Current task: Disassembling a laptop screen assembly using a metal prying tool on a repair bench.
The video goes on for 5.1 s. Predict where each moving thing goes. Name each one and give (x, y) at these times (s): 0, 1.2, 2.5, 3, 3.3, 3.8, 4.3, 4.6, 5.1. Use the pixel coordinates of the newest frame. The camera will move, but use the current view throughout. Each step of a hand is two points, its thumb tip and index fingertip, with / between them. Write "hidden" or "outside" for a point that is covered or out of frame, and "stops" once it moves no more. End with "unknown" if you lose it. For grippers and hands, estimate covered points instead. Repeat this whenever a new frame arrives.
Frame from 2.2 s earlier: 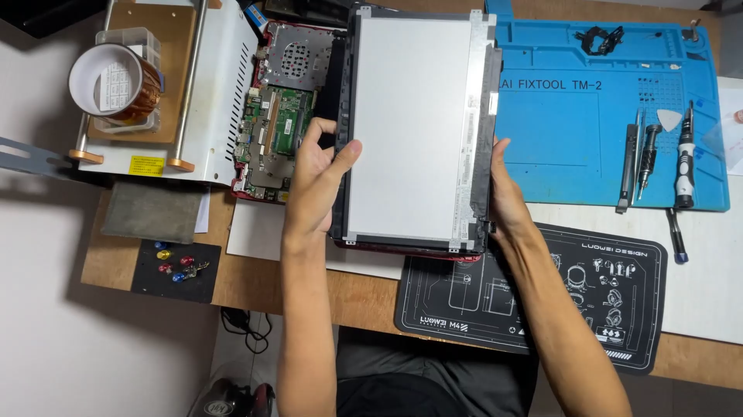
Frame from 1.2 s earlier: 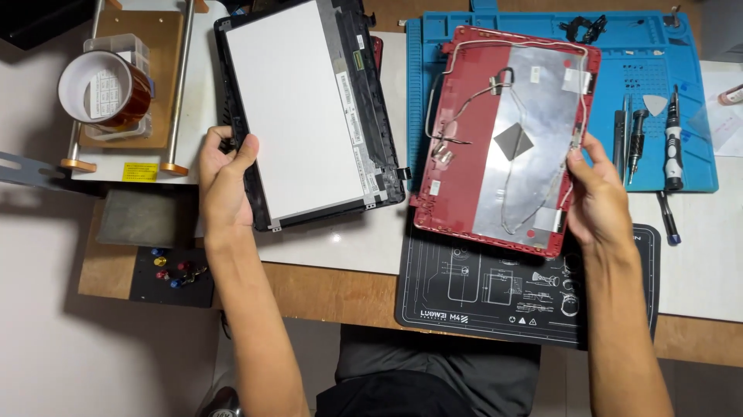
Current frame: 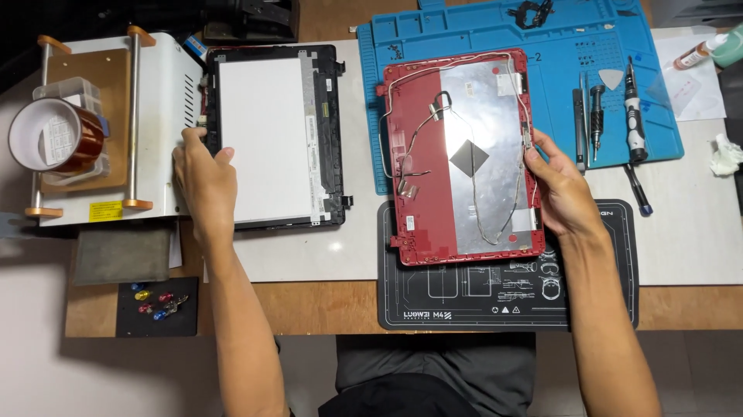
red laptop lid cover with foil and wires: (462, 158) (487, 209) (470, 147) (472, 147) (473, 147) (471, 149) (470, 151) (476, 153) (476, 154)
left hand: (223, 150)/(203, 132) (469, 151)/(481, 122) (419, 110)/(429, 102) (425, 109)/(431, 100) (432, 106)/(433, 100) (427, 109)/(435, 99) (436, 103)/(434, 101) (437, 112)/(444, 102) (445, 104)/(444, 103)
right hand: (530, 149)/(519, 126) (524, 93)/(478, 125) (463, 100)/(469, 93) (450, 100)/(456, 96) (443, 98)/(452, 93) (459, 106)/(459, 102) (460, 98)/(464, 92) (467, 97)/(470, 92) (469, 97)/(473, 92)

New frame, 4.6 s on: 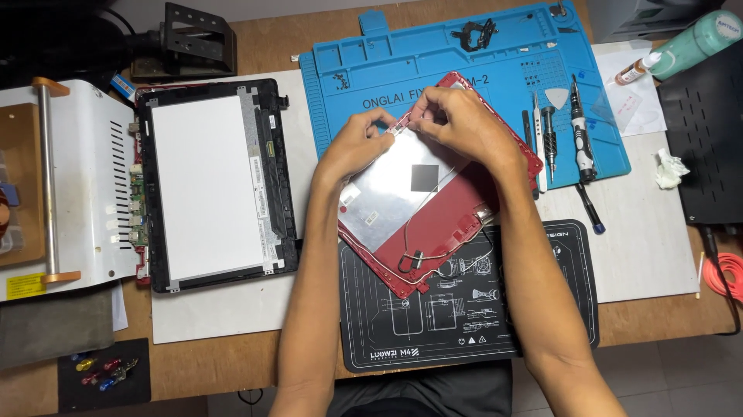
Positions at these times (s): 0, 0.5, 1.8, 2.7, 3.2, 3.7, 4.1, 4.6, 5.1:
red laptop lid cover with foil and wires: (431, 184) (431, 185) (434, 184) (427, 186) (429, 180) (414, 200) stops
long metal tweezers: (539, 140) (539, 140) (539, 140) (544, 141) (556, 101) (566, 42) (477, 65) (461, 77) (461, 75)
left hand: (389, 143)/(396, 131) (397, 134)/(396, 132) (392, 141)/(398, 129) (385, 136)/(381, 141) (387, 132)/(400, 101) (390, 142)/(418, 117) (410, 129)/(413, 130) (409, 130)/(412, 130) (404, 131)/(409, 133)
right hand: (415, 130)/(418, 126) (418, 129)/(422, 125) (420, 123)/(421, 120) (536, 122)/(547, 119) (565, 74)/(574, 68) (531, 40)/(514, 27) (444, 98)/(432, 96) (433, 113)/(427, 105) (429, 109)/(427, 102)

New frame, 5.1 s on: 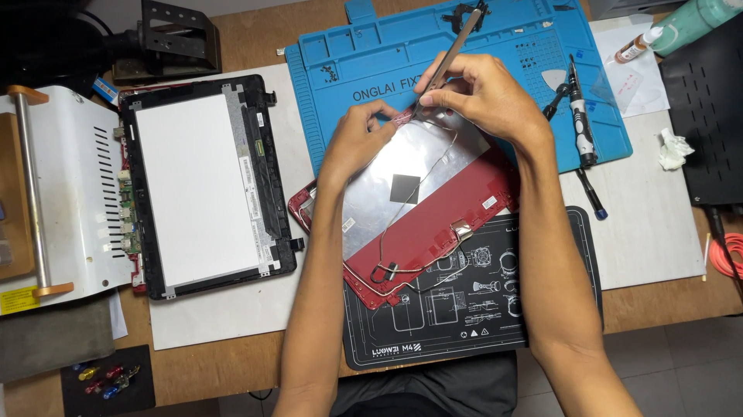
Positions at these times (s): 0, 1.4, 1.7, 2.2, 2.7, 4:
left hand: (396, 123)/(401, 125) (404, 121)/(409, 126) (409, 119)/(412, 127) (406, 124)/(399, 132) (405, 125)/(410, 128) (381, 121)/(372, 122)
right hand: (419, 100)/(417, 92) (426, 101)/(423, 93) (427, 98)/(426, 91) (418, 98)/(418, 90) (418, 98)/(418, 91) (409, 85)/(405, 78)

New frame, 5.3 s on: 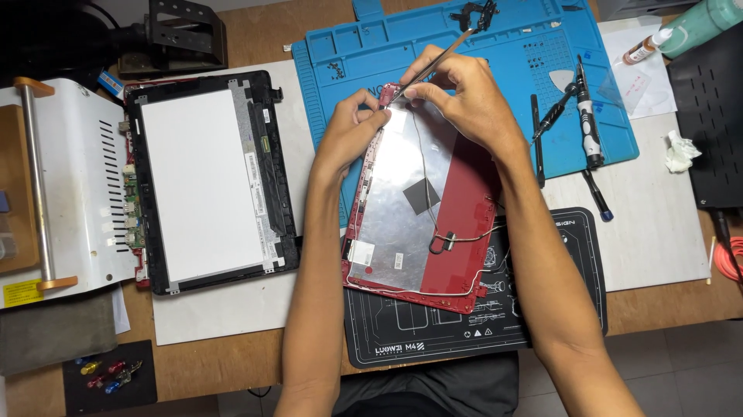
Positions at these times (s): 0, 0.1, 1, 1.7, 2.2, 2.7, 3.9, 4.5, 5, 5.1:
red laptop lid cover with foil and wires: (427, 199) (426, 199) (431, 214) stops
left hand: (388, 111)/(378, 117) (388, 108)/(387, 112) (396, 113)/(399, 113) stops
right hand: (404, 87)/(402, 90) (402, 86)/(402, 92) (402, 102)/(403, 102) (411, 101)/(412, 100) (406, 104)/(406, 101) (400, 103)/(399, 103) (408, 90)/(408, 87) (403, 93)/(406, 94) stops

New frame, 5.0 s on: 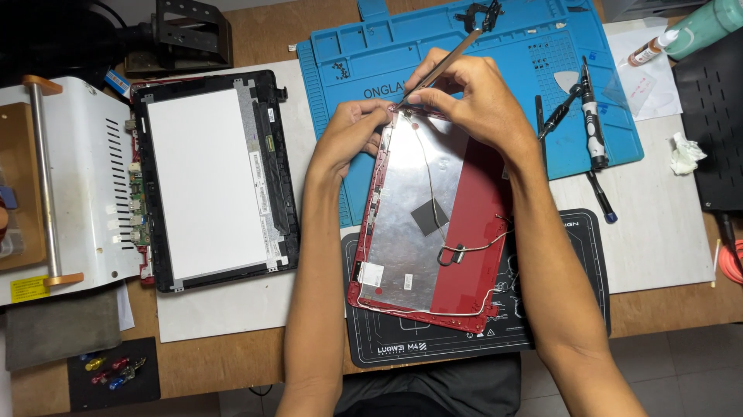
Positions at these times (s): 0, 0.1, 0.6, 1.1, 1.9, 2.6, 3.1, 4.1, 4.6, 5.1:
right hand: (406, 94)/(407, 95) (405, 94)/(406, 96) (404, 94)/(405, 93) (405, 97)/(409, 92) (412, 98)/(414, 93) (407, 92)/(409, 90) (409, 97)/(411, 92) (418, 98)/(422, 91) (417, 98)/(421, 92) (414, 105)/(418, 97)

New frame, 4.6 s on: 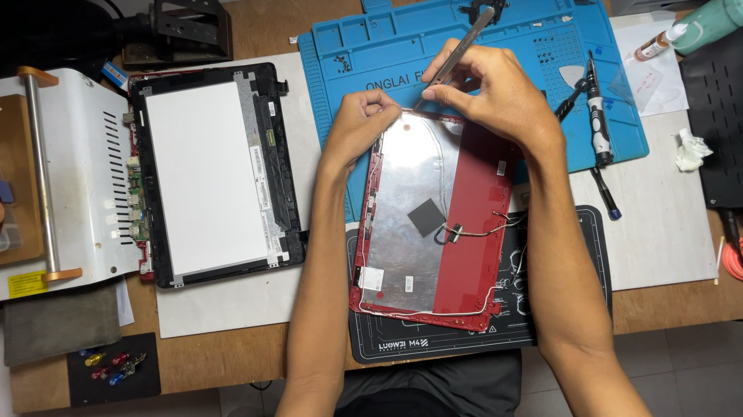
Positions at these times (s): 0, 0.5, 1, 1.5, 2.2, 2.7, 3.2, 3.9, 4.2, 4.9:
red laptop lid cover with foil and wires: (433, 220) (433, 219) (432, 221) (431, 221) (430, 221) (430, 221) (427, 222) (419, 209) (418, 212) (416, 218)
left hand: (397, 112)/(402, 120) (398, 112)/(401, 119) (397, 113)/(396, 120) (402, 115)/(409, 119) (403, 120)/(405, 122) (401, 119)/(407, 119) (406, 123)/(410, 125) (388, 111)/(394, 114) (384, 115)/(390, 118) (393, 114)/(383, 119)
right hand: (421, 92)/(425, 86) (418, 98)/(421, 90) (419, 93)/(422, 84) (421, 101)/(422, 91) (417, 105)/(417, 99) (424, 98)/(426, 89) (422, 95)/(424, 86) (426, 82)/(430, 71) (424, 93)/(427, 82) (417, 94)/(420, 84)

